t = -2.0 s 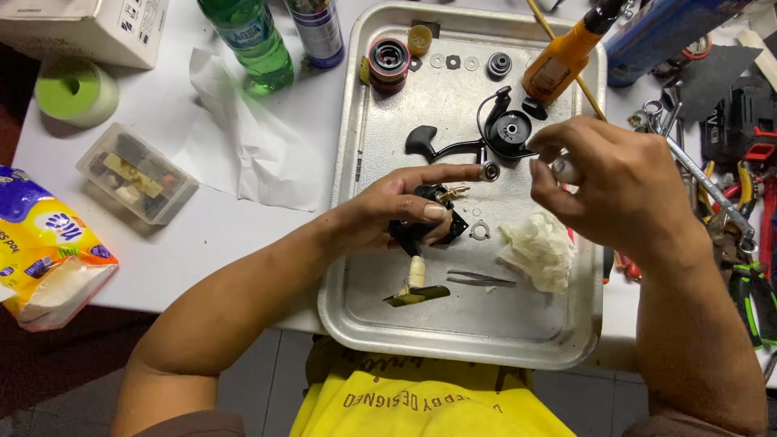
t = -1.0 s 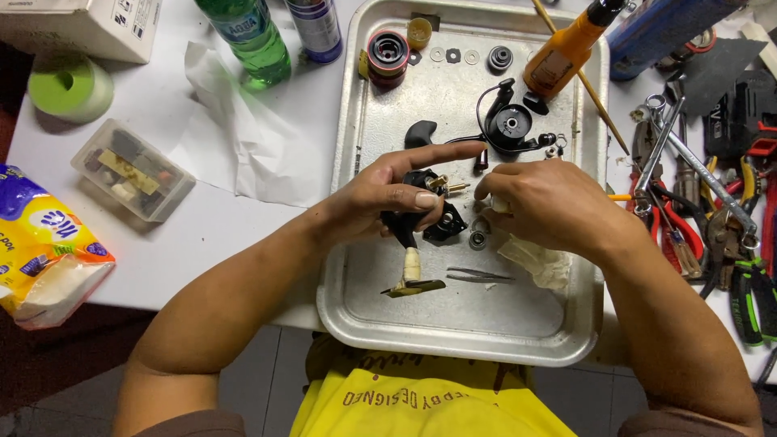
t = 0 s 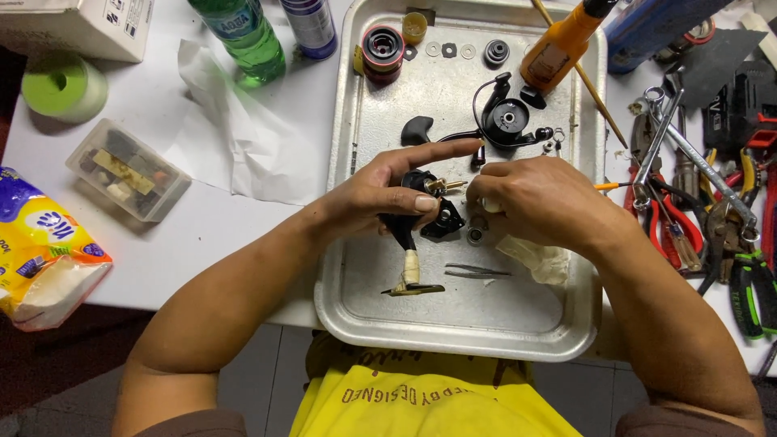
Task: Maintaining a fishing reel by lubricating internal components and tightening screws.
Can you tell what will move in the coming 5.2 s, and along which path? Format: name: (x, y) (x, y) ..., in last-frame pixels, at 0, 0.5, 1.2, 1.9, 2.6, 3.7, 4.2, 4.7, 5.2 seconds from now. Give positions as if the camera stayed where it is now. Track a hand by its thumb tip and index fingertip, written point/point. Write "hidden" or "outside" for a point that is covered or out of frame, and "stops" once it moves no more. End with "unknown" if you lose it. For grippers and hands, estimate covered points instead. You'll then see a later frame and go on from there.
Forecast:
small white oil bottle: (490, 204) (489, 204) (496, 193) (500, 196) (506, 200) (515, 190) (503, 194) (502, 197) (508, 192)
brass pinion shaft with silver sleeve: (436, 186) (436, 188) (437, 188) (433, 181) (434, 182) (444, 199) (444, 202) stops
left hand: (433, 204)/(479, 140) (431, 205)/(480, 141) (430, 205)/(479, 136) (429, 199)/(471, 134) (431, 199)/(473, 135) (442, 218)/(479, 141) (443, 222)/(477, 143) stops
right hand: (500, 217)/(488, 207) (499, 218)/(490, 205) (505, 209)/(494, 194) (493, 207)/(494, 201) (494, 208)/(490, 194) (497, 198)/(495, 181) (489, 201)/(483, 186) (489, 203)/(488, 186) (493, 200)/(495, 187)

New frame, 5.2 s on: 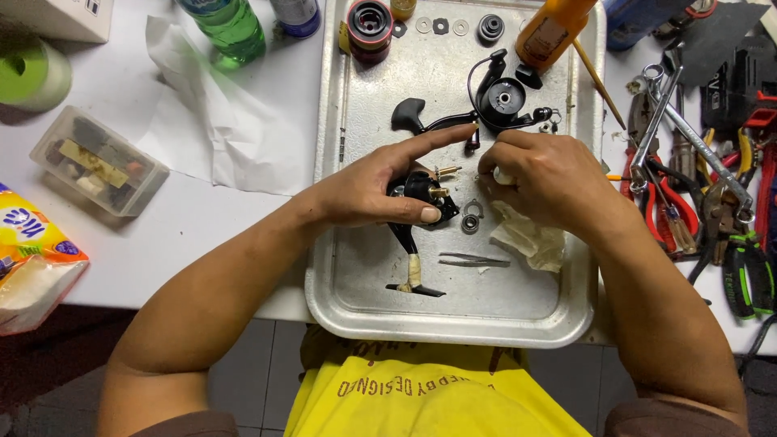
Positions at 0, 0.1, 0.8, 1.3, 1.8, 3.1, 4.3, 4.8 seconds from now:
small white oil bottle: (503, 176) (504, 175) (509, 189) (501, 194) (496, 199) (494, 201) (492, 221) (497, 221)
brass pinion shaft with silver sleeve: (438, 193) (438, 192) (445, 198) (442, 206) (439, 211) (447, 198) hidden (447, 204)
tiny thin washer: hidden hidden (456, 200) (451, 209) (448, 213) hidden hidden hidden
left hand: (437, 214)/(471, 128) (437, 214)/(472, 130) (443, 223)/(476, 132) (448, 221)/(478, 141) (448, 227)/(481, 147) (446, 224)/(478, 134) stops
right hand: (487, 185)/(489, 171) (490, 188)/(490, 170) (461, 202)/(463, 194) (455, 209)/(458, 202) (451, 213)/(451, 205) (452, 207)/(459, 189) (450, 207)/(452, 191) (457, 208)/(457, 196)

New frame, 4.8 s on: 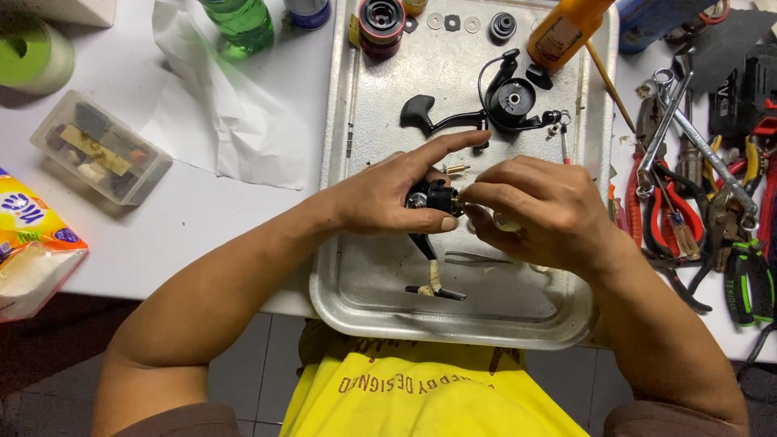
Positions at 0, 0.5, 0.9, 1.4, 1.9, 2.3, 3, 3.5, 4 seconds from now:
small white oil bottle: (506, 221) (499, 221) (541, 200) (505, 218) (512, 216) (543, 203) (522, 213) (533, 206) (515, 209)
silver ball bearing: (478, 225) (478, 225) (478, 225) (477, 222) (486, 211) (487, 193) (470, 201) (462, 204) (456, 206)
brass pinion shaft with silver sleeve: (456, 203) (456, 204) (456, 205) (446, 186) (449, 189) (463, 199) (463, 201) (460, 205) (458, 209)
left hand: (456, 222)/(486, 137) (455, 226)/(489, 136) (453, 220)/(487, 127) (442, 212)/(481, 114) (443, 218)/(480, 139) (457, 226)/(468, 174) (455, 227)/(472, 173) (463, 225)/(469, 181) (454, 224)/(470, 182)
right hand: (465, 207)/(467, 195) (460, 205)/(463, 196) (482, 209)/(503, 182) (488, 238)/(503, 220) (489, 231)/(497, 205) (482, 209)/(498, 178) (464, 217)/(480, 188) (479, 210)/(483, 186) (466, 214)/(472, 199)

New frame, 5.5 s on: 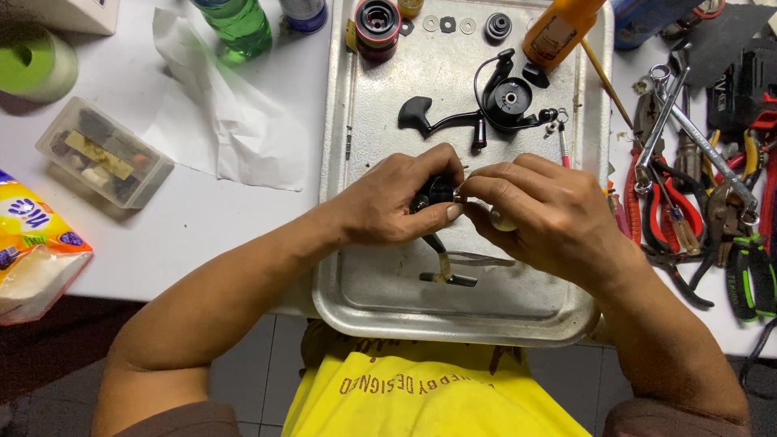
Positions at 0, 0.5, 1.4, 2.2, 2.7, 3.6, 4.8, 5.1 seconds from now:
black fishing reel body: (431, 209) (436, 205) (448, 210) (447, 206) (443, 215) stops
small white oil bottle: (501, 218) (519, 209) (526, 196) (541, 181) (515, 202) (513, 208) (509, 206) (504, 219)
brass pinion shaft with silver sleeve: hidden (458, 196) (470, 204) (474, 175) (473, 201) (471, 207) (472, 208) hidden
left hand: (457, 211)/(455, 190) (451, 208)/(463, 186) (460, 219)/(475, 177) (459, 215)/(467, 163) (471, 228)/(467, 183) (468, 232)/(463, 189) (461, 231)/(462, 190) (462, 235)/(460, 197)
right hand: (462, 205)/(466, 188) (469, 208)/(478, 176) (474, 198)/(473, 204) (489, 176)/(485, 161) (480, 199)/(475, 194) (478, 206)/(474, 206) (475, 208)/(481, 215) (478, 220)/(490, 221)

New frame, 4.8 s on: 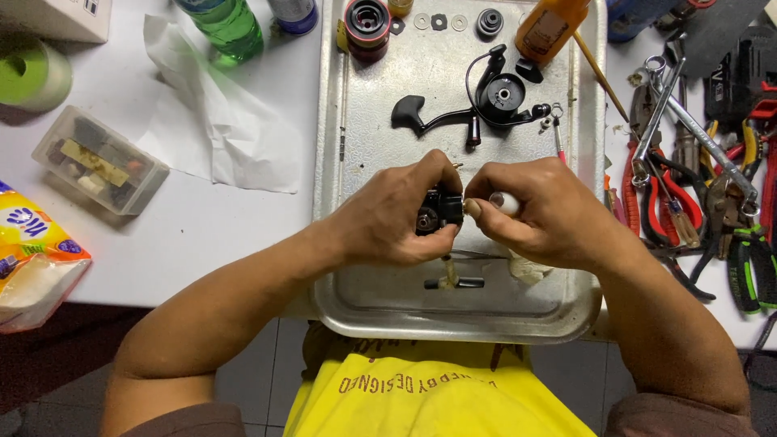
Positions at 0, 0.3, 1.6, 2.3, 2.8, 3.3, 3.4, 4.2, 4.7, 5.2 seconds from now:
black fishing reel body: (437, 216) (436, 218) (431, 212) (420, 205) (417, 205) (417, 205) (418, 204) (417, 203) (418, 204) (411, 195)
small white oil bottle: (504, 204) (500, 216) (526, 196) (543, 192) (544, 196) (540, 203) (540, 203) (555, 200) (556, 209) (569, 183)
silver ball bearing: hidden hidden (479, 198) (492, 193) (492, 194) (489, 201) (489, 201) (485, 200) (487, 199) (512, 167)
brass pinion shaft with silver sleeve: (467, 206) hidden (470, 198) (480, 194) (480, 194) (477, 199) (477, 199) (477, 198) (476, 198) (473, 179)
left hand: (457, 229)/(457, 189) (458, 234)/(455, 196) (451, 221)/(454, 181) (463, 215)/(461, 183) (460, 206)/(460, 196) (457, 202)/(461, 198) (458, 203)/(465, 199) (453, 203)/(462, 199) (454, 202)/(465, 198) (449, 185)/(458, 182)
right hand: (470, 207)/(477, 213) (473, 218)/(485, 219) (487, 196)/(495, 213) (501, 198)/(498, 206) (499, 201)/(501, 201) (496, 213)/(498, 204) (495, 213)/(497, 203) (489, 233)/(507, 172) (483, 222)/(493, 183) (505, 177)/(515, 152)

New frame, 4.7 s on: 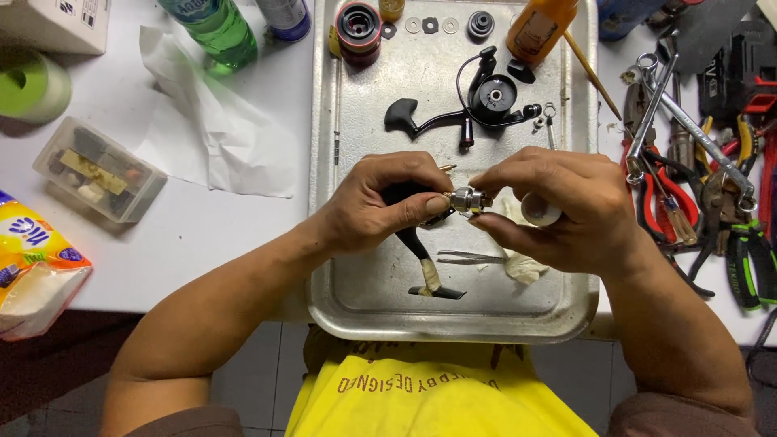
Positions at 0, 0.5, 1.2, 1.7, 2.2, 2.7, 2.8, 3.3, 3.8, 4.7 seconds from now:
black fishing reel body: (407, 206) (399, 198) (407, 195) (407, 198) (403, 198) (406, 201) (405, 201) (422, 208) (427, 217) (430, 214)
small white oil bottle: (541, 209) (555, 182) (523, 199) (517, 209) (540, 199) (532, 198) (532, 196) (530, 202) (509, 209) (500, 206)
silver ball bearing: (475, 200) (499, 168) (480, 171) (475, 181) (480, 186) (475, 189) (475, 187) (470, 197) (454, 208) hidden
brass pinion shaft with silver sleeve: (464, 199) (460, 181) (458, 174) (458, 179) (462, 185) (464, 189) (463, 188) (459, 196) (451, 208) (454, 209)
left hand: (441, 204)/(454, 200) (437, 187)/(446, 184) (442, 183)/(445, 179) (442, 186)/(448, 182) (439, 191)/(450, 186) (445, 196)/(452, 193) (442, 194)/(450, 189) (459, 241)/(463, 161) (460, 244)/(469, 167) (453, 228)/(462, 162)
right hand: (471, 224)/(479, 184) (493, 178)/(501, 153) (475, 182)/(479, 154) (474, 192)/(469, 166) (491, 192)/(496, 181) (482, 195)/(489, 178) (482, 195)/(489, 178) (481, 199)/(487, 191) (461, 213)/(469, 203) (461, 211)/(465, 200)

